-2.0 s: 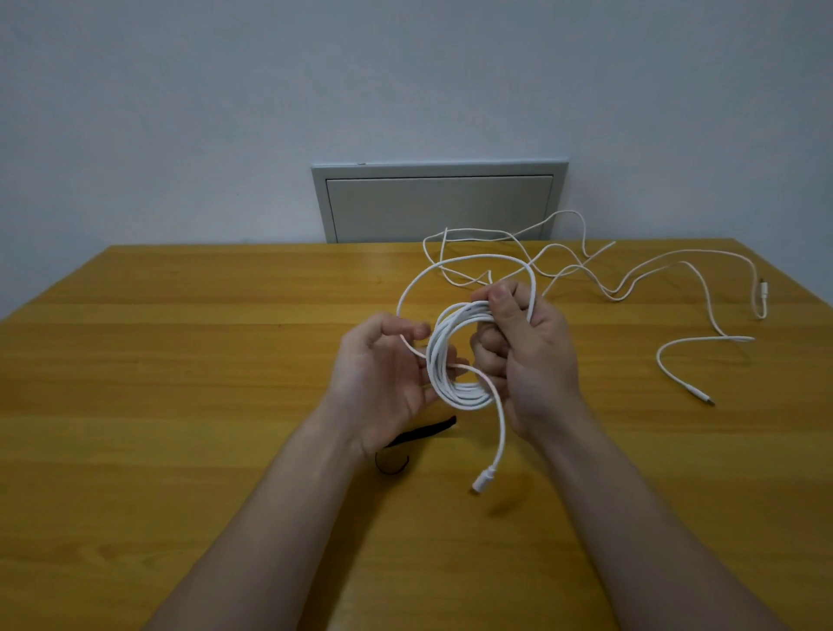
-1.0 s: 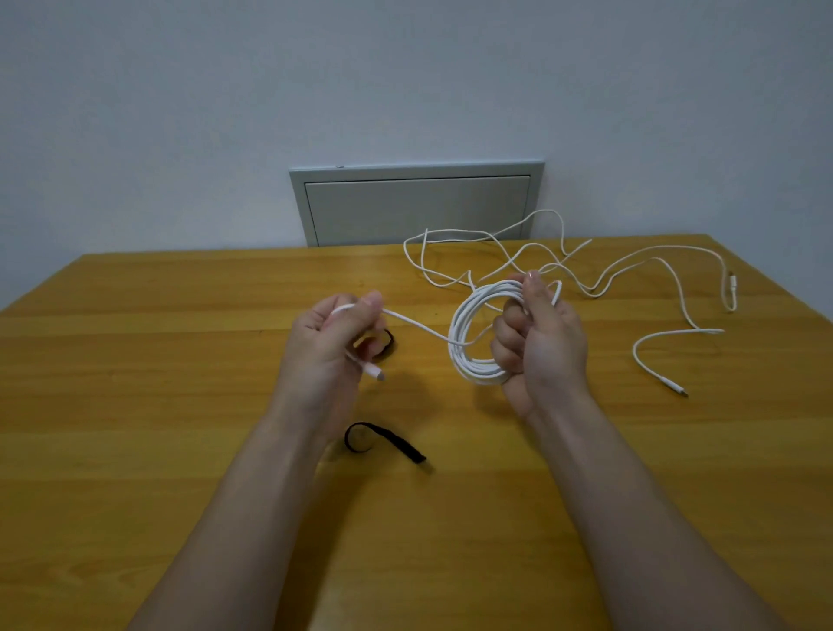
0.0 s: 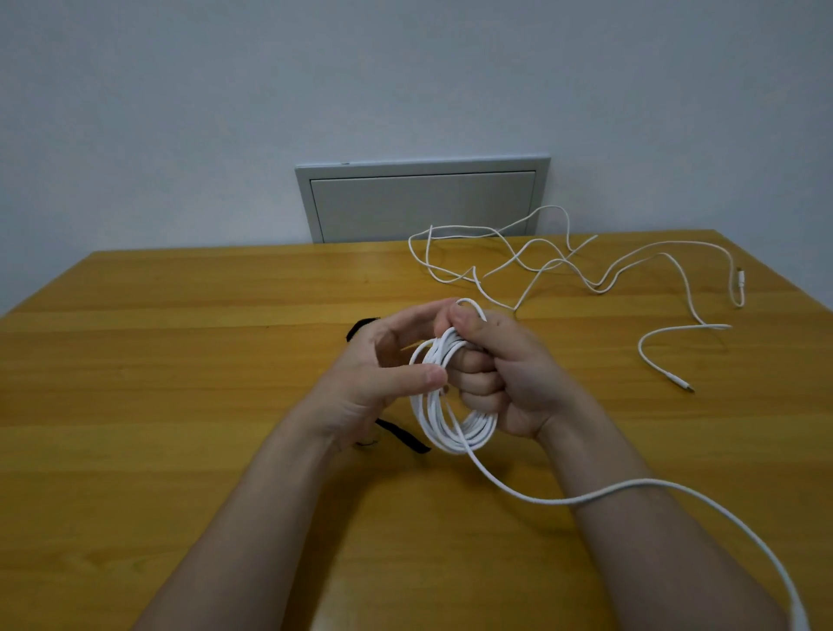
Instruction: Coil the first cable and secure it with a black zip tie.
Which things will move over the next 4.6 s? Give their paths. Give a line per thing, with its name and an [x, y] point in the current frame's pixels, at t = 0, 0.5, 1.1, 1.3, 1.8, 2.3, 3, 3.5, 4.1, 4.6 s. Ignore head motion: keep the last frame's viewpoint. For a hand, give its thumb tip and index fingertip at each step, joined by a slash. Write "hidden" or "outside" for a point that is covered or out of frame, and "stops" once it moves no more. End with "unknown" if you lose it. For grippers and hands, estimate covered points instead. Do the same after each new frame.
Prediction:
white charging cable: [453, 393] [454, 378] [447, 378] [451, 374] [438, 374] [423, 391] [439, 373] [429, 381] [330, 317] [329, 317]
left hand: [447, 373]/[459, 307] [442, 338]/[445, 286] [442, 340]/[432, 326] [445, 335]/[433, 335] [441, 328]/[431, 374] [412, 353]/[455, 367] [425, 302]/[466, 319] [416, 302]/[437, 366] [284, 287]/[289, 332] [279, 289]/[288, 331]
right hand: [452, 308]/[446, 334] [439, 312]/[431, 333] [440, 309]/[443, 324] [446, 304]/[450, 312] [435, 302]/[445, 319] [399, 329]/[418, 342] [430, 305]/[446, 318] [419, 318]/[434, 334] [409, 401]/[386, 364] [463, 304]/[481, 314]

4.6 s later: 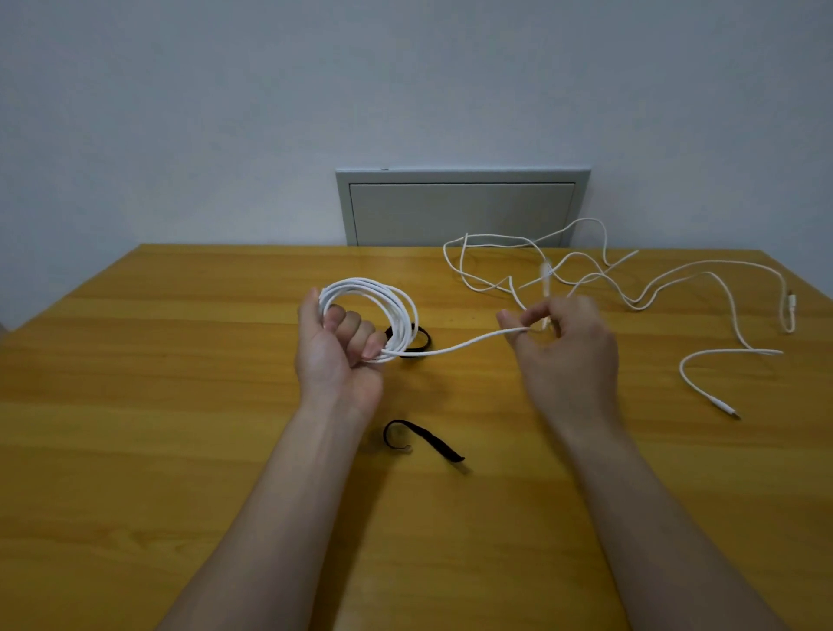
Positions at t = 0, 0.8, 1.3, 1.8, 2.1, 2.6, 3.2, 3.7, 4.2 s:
white charging cable: [370, 320] [424, 343] [426, 343] [429, 344] [432, 350] [450, 364] [460, 374] [449, 367] [452, 369]
left hand: [323, 290]/[331, 332] [385, 286]/[375, 339] [386, 287]/[376, 341] [391, 287]/[383, 343] [396, 289]/[385, 342] [421, 291]/[428, 334] [440, 295]/[464, 352] [421, 300]/[411, 360] [427, 301]/[412, 359]
right hand: [503, 315]/[520, 326] [475, 344]/[491, 294] [476, 348]/[463, 334] [499, 356]/[467, 358] [464, 334]/[441, 324] [439, 347]/[433, 299] [455, 323]/[446, 317] [556, 280]/[538, 278] [613, 272]/[595, 264]

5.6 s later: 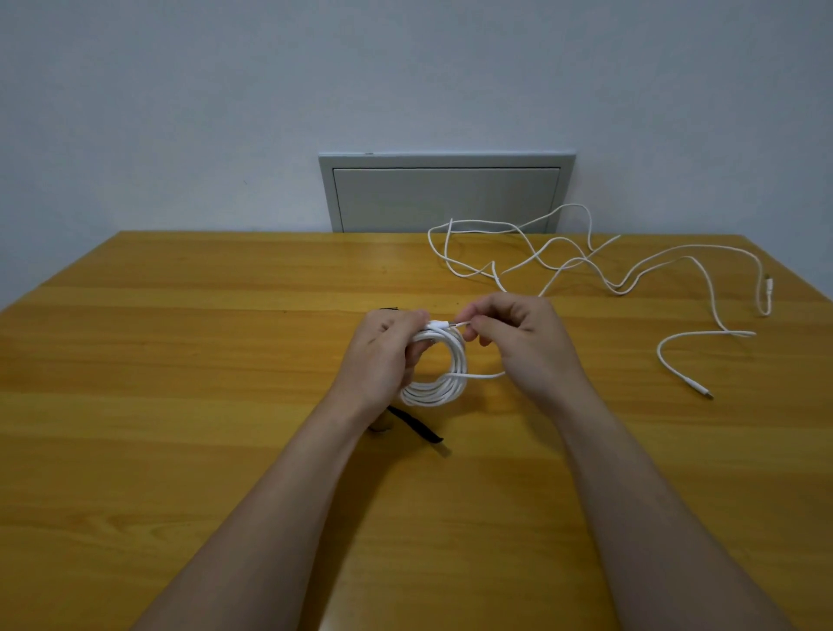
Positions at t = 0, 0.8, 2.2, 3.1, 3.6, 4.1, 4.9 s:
white charging cable: [433, 364] [447, 347] [445, 366] [462, 344] [463, 347] [457, 360] [468, 360]
left hand: [428, 312]/[416, 358] [438, 296]/[411, 312] [377, 277]/[376, 299] [441, 319]/[464, 319] [455, 336]/[465, 321] [441, 364]/[456, 346] [458, 342]/[443, 355]
right hand: [473, 320]/[455, 322] [452, 312]/[441, 303] [452, 323]/[435, 317] [475, 304]/[459, 297] [472, 307]/[458, 297] [454, 316]/[442, 306] [450, 317]/[455, 315]

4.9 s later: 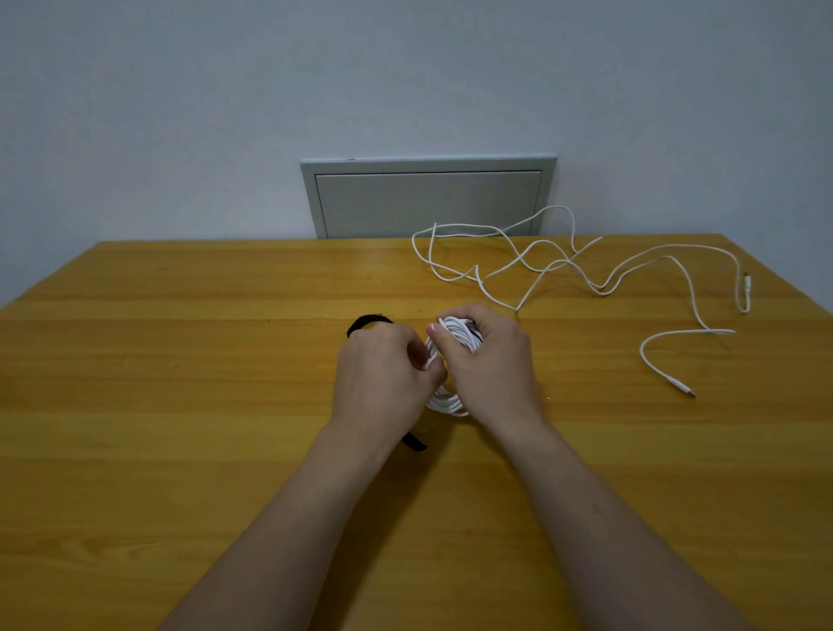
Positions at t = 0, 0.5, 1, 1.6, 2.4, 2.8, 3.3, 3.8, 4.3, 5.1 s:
white charging cable: [452, 366] [458, 359] [448, 357] [443, 361] [429, 354] [399, 332] [369, 302] [425, 338] [432, 354] [424, 338]
black hook-and-loop cable tie: [410, 440] [410, 440] [410, 440] [410, 440] [410, 440] [410, 440] [400, 420] [422, 338] [418, 335] hidden
left hand: [441, 347]/[426, 361] [438, 358]/[418, 368] [442, 359]/[432, 337] [429, 359]/[422, 354] [417, 343]/[421, 309] [381, 316]/[386, 289] [348, 293]/[340, 292] [414, 319]/[414, 306] [422, 331]/[423, 313] [412, 320]/[409, 307]
right hand: [433, 322]/[437, 320] [448, 313]/[450, 318] [444, 309]/[443, 307] [435, 316]/[433, 317] [442, 311]/[442, 314] [446, 309]/[436, 316] [393, 400]/[402, 406] [436, 334]/[427, 332] [430, 340]/[425, 312] [427, 346]/[431, 320]

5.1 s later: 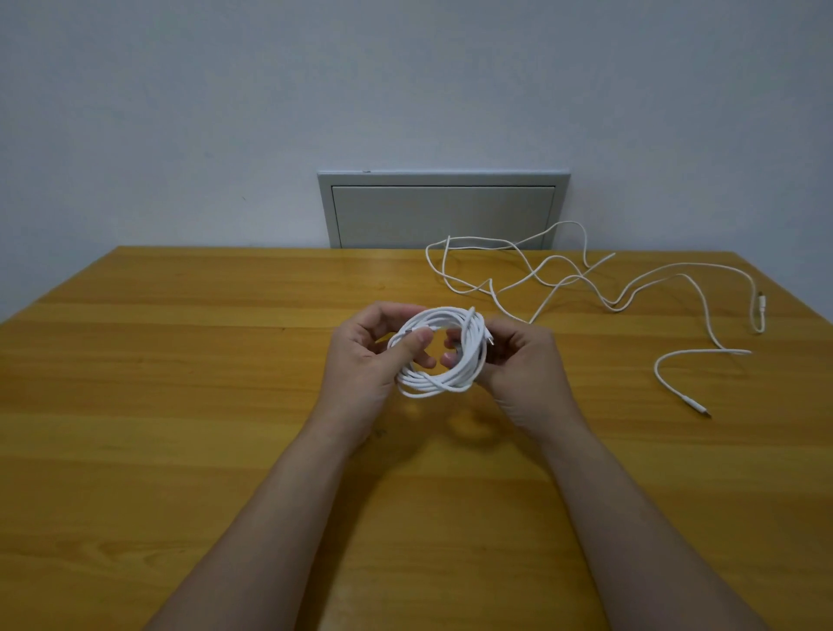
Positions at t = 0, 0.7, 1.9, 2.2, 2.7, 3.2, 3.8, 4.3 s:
left hand: [429, 334]/[426, 320] [426, 328]/[421, 314] [433, 339]/[436, 323] [445, 336]/[433, 318] [434, 333]/[439, 294] [433, 336]/[450, 316] [428, 328]/[442, 305] [436, 340]/[440, 320]
right hand: [443, 359]/[447, 334] [453, 343]/[445, 362] [438, 343]/[424, 319] [435, 343]/[436, 332] [445, 331]/[454, 332] [445, 346]/[463, 322] [441, 338]/[442, 328] [443, 339]/[433, 330]

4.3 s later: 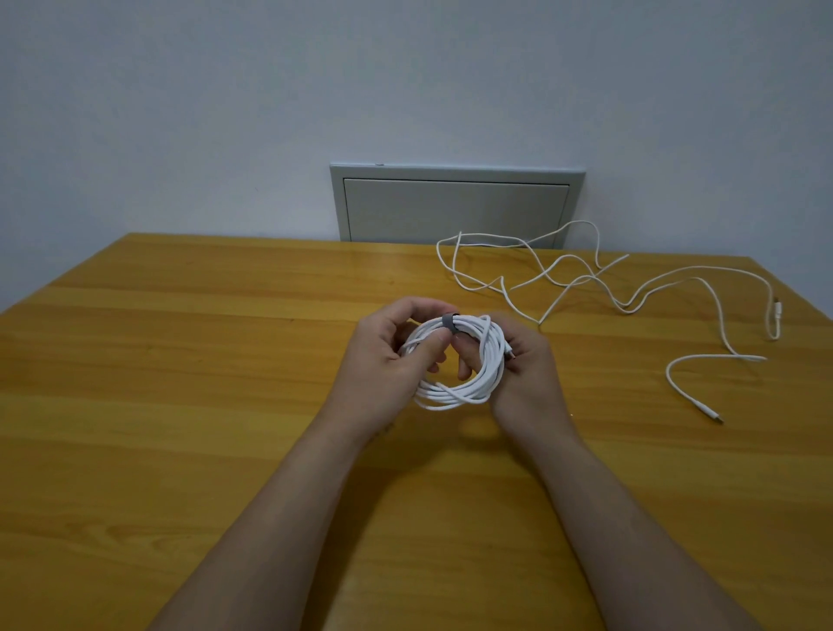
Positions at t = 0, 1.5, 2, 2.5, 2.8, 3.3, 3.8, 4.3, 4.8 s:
white charging cable: [456, 362] [459, 399] [457, 396] [460, 397] [452, 393] [446, 381] stops
black hook-and-loop cable tie: [449, 324] [484, 338] [482, 332] [480, 331] [468, 336] [442, 358] [449, 357] [446, 345] [445, 339]
left hand: [447, 335]/[452, 315] [471, 372]/[475, 358] [465, 362]/[469, 354] [471, 365]/[476, 356] [461, 356]/[445, 339] [440, 352]/[455, 334] [457, 360]/[455, 334] [457, 357]/[457, 337] [449, 341]/[452, 336]
right hand: [455, 335]/[445, 325] [471, 351]/[472, 346] [482, 327]/[485, 326] [482, 326]/[486, 323] [468, 335]/[471, 330] [462, 358]/[453, 342] [455, 350]/[458, 340] stops

